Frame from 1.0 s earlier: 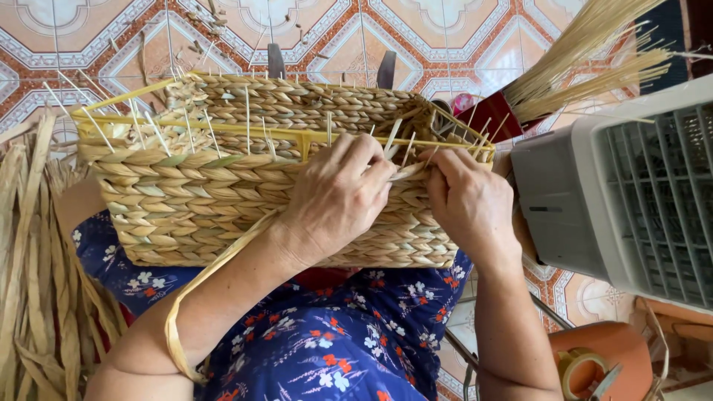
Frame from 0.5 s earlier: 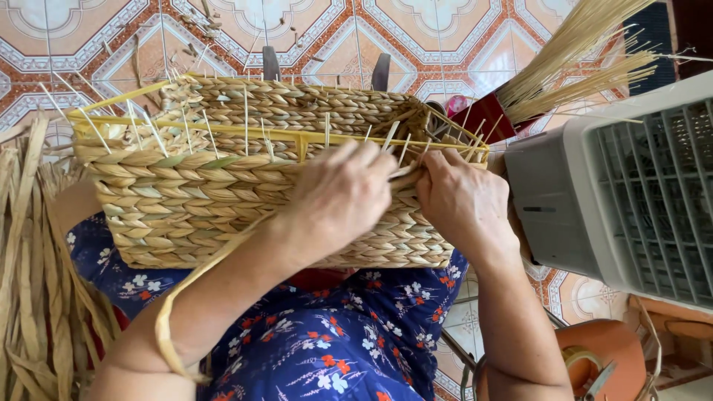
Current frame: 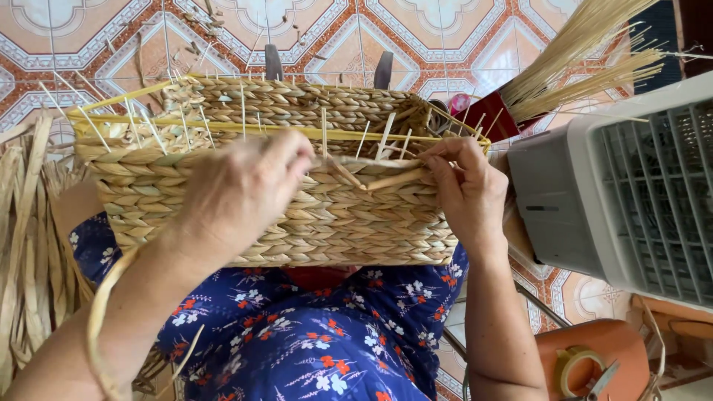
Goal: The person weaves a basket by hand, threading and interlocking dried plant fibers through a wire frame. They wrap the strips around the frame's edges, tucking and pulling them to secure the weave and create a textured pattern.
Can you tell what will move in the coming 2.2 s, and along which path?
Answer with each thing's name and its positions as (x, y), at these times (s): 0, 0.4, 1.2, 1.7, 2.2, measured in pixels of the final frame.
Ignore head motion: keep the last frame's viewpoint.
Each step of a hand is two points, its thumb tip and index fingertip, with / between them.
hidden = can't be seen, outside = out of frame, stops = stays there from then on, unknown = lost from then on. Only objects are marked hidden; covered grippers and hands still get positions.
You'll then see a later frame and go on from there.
long pale dried fiber strip: (115, 273) (238, 247) (199, 258) (187, 270) (159, 278)
short tan dried fiber strip: (390, 182) (412, 178) (422, 132) (381, 164) (375, 164)
left hand: (305, 160)/(300, 154) (375, 191)/(377, 178) (404, 155)/(408, 140) (362, 170)/(360, 162) (348, 184)/(358, 160)
right hand: (433, 156)/(435, 150) (456, 149)/(447, 144) (423, 160)/(423, 153) (412, 159)/(407, 156) (406, 176)/(402, 150)

